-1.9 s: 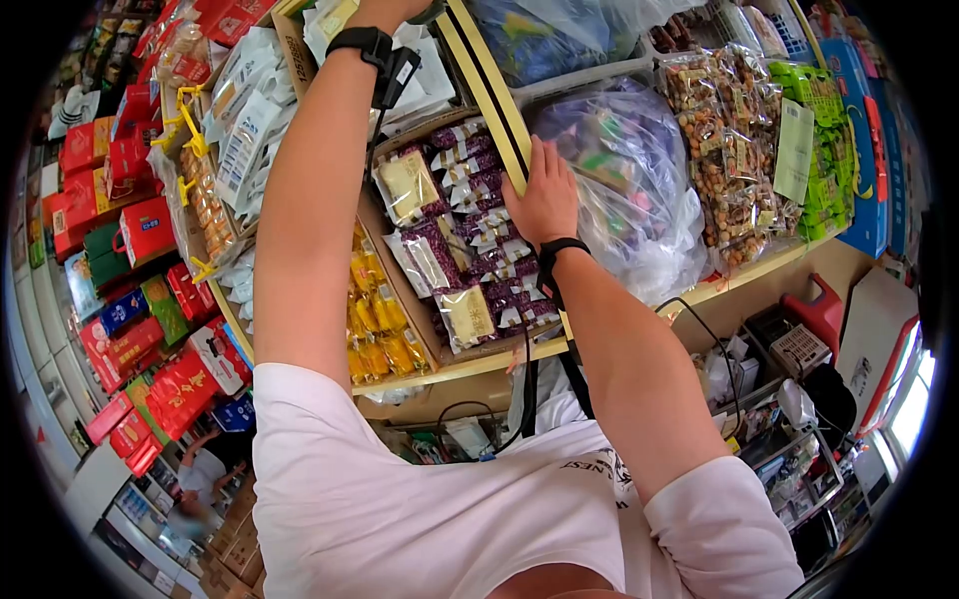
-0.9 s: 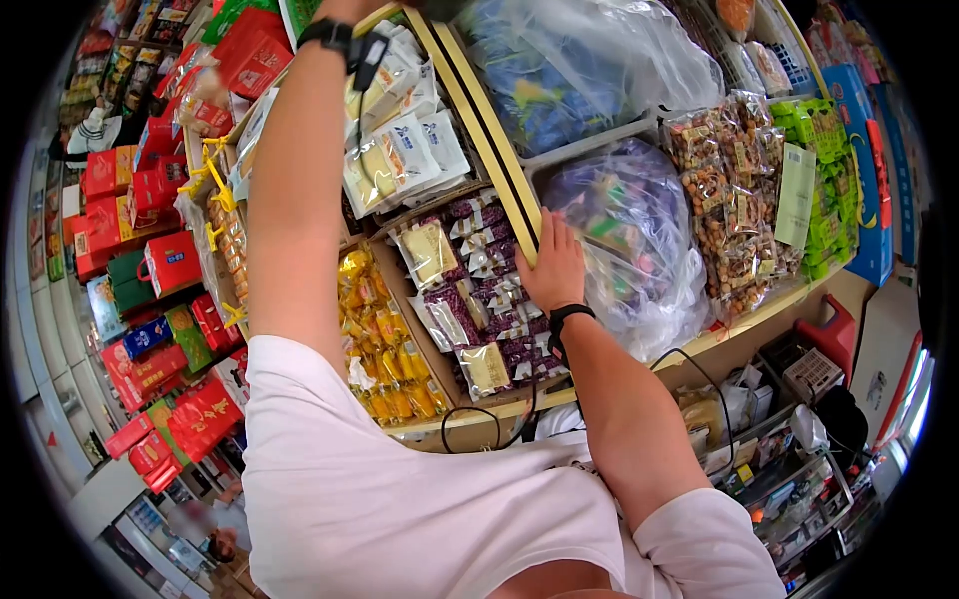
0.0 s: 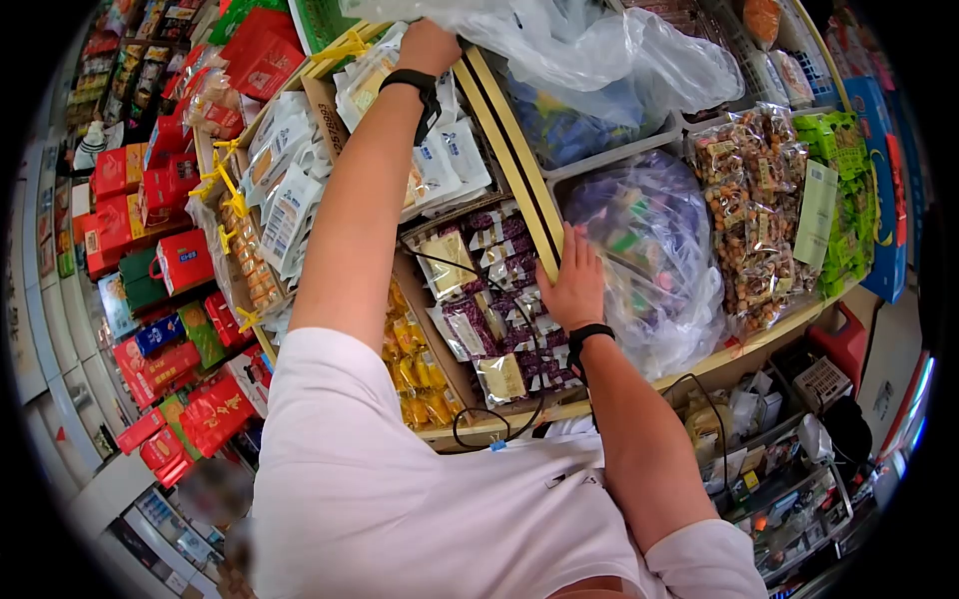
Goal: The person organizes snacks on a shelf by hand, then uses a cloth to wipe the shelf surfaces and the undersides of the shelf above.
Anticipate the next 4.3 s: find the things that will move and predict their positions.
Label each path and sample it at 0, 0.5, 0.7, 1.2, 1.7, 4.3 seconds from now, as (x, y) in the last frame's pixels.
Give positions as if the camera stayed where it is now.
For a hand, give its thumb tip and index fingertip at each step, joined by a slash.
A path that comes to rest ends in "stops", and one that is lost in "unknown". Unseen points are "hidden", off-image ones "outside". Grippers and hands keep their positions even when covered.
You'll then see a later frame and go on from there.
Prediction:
translucent white plastic bag: (577, 49) (568, 73) (552, 82) (525, 97) (463, 121) hidden
left hand: (457, 28)/(455, 13) (457, 44)/(459, 27) (483, 87)/(490, 68) (491, 96)/(490, 77) (511, 156)/(529, 133) (531, 202)/(540, 193)

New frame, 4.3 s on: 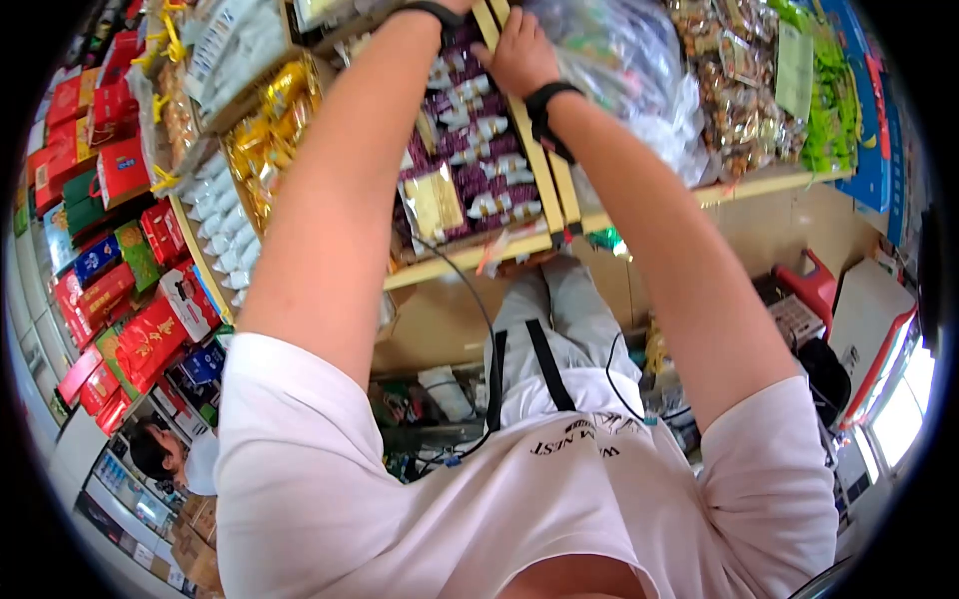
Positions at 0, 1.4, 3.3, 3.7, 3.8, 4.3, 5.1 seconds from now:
right hand: (473, 33)/outside outside unknown

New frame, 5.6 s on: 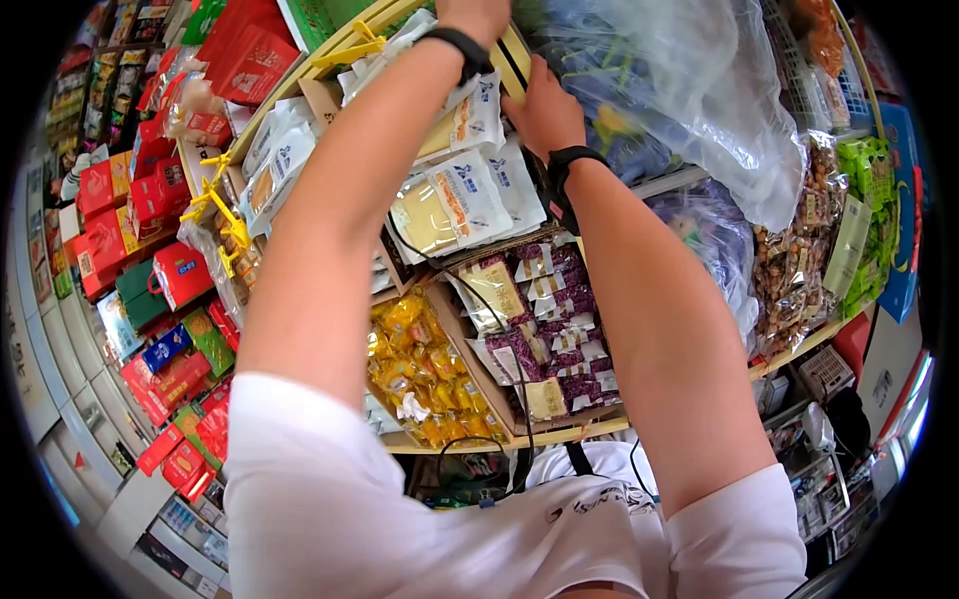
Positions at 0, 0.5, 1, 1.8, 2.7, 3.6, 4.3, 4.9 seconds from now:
dark green cloth: hidden hidden hidden (499, 23) (494, 25) (473, 4) (542, 205) (580, 398)
left hand: (502, 0)/outside outside outside (477, 22)/outside (493, 26)/(484, 5) outside (497, 30)/outside (590, 401)/(576, 375)
right hand: (505, 96)/(534, 62) (506, 96)/(535, 62) (505, 95)/(534, 62) (505, 96)/(535, 61) (505, 94)/(537, 57) (505, 94)/(535, 63) (506, 83)/(529, 60) (722, 397)/(723, 387)

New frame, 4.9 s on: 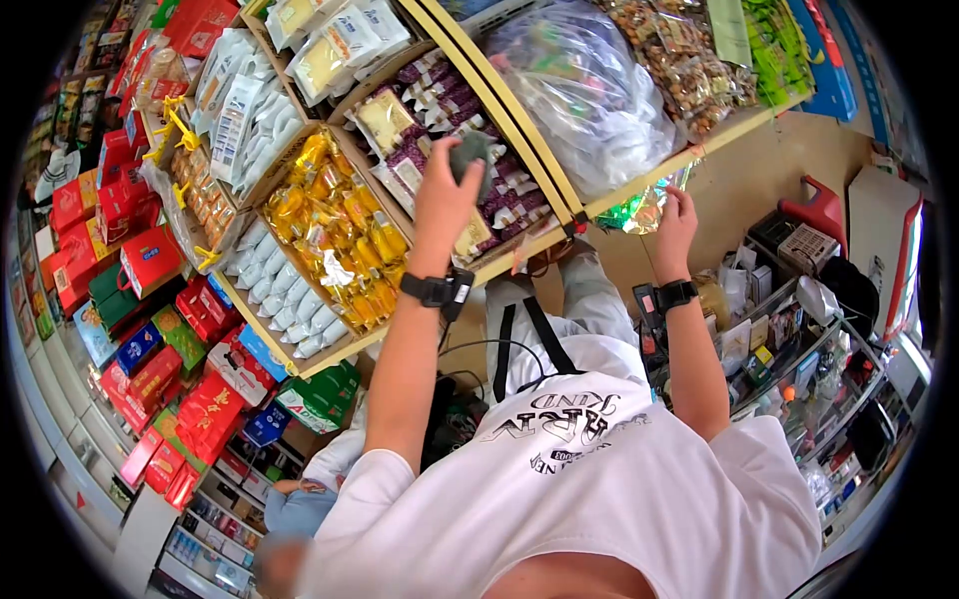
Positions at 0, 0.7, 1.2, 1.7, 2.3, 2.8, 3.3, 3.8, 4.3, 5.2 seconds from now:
dark green cloth: (470, 157) (528, 123) (555, 167) (493, 66) (453, 8) (453, 16) (463, 23) (459, 10) outside outside
left hand: (479, 153)/(459, 135) (536, 127)/(514, 109) (557, 169)/(541, 152) (496, 66)/(474, 51) (455, 14)/(440, 6) (461, 25)/(447, 17) (464, 23)/(452, 12) (459, 10)/(445, 1) outside outside
right hand: (666, 189)/(663, 181) (690, 154)/(659, 155) (691, 150)/(663, 155) (572, 129)/(573, 122) (493, 70)/(498, 83) stops

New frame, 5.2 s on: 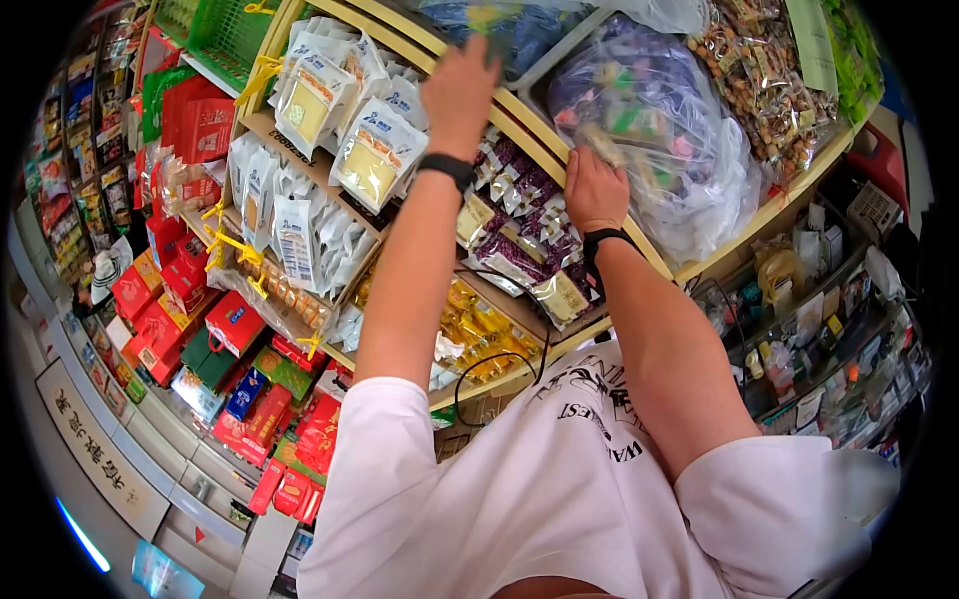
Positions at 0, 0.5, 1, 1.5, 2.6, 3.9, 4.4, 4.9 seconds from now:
dark green cloth: (491, 52) (431, 8) (459, 25) (445, 21) (708, 277) (727, 246) (686, 274) (777, 231)
left hand: (492, 48)/(468, 39) (437, 10)/(415, 1) (461, 28)/(437, 20) (454, 21)/(428, 9) (708, 280)/(710, 275) (727, 244)/(707, 242) (691, 266)/(674, 265) (788, 217)/(768, 215)
right hand: (570, 148)/(577, 156) (571, 150)/(578, 156) (571, 150)/(578, 156) (570, 150)/(578, 156) (784, 245)/(774, 234) (781, 162)/(786, 163) (781, 160)/(780, 155) (849, 140)/(833, 150)

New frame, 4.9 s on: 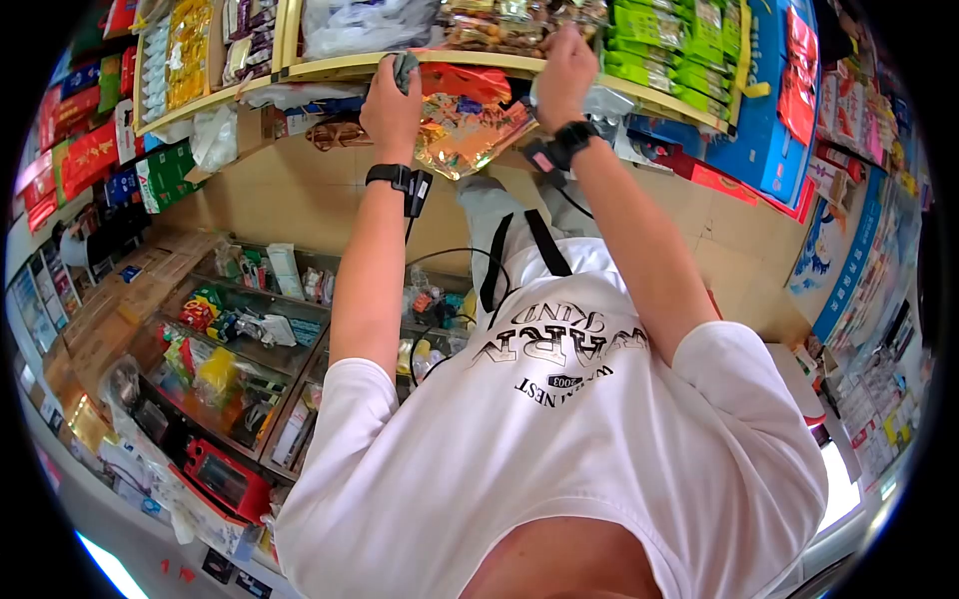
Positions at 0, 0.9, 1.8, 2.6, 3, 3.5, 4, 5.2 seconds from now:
dark green cloth: (403, 70) (536, 67) (463, 50) (299, 12) (300, 20) (296, 32) outside outside
left hand: (424, 63)/(404, 52) (521, 63)/(503, 55) (465, 53)/(451, 43) (307, 16)/(295, 7) (305, 15)/(297, 11) (302, 28)/(293, 23) outside outside
right hand: (556, 20)/(536, 40) (556, 43)/(559, 49) (547, 30)/(547, 36) (319, 35)/(335, 33) (322, 33)/(348, 34) (324, 16)/(340, 28) outside/(325, 6) outside/(330, 13)

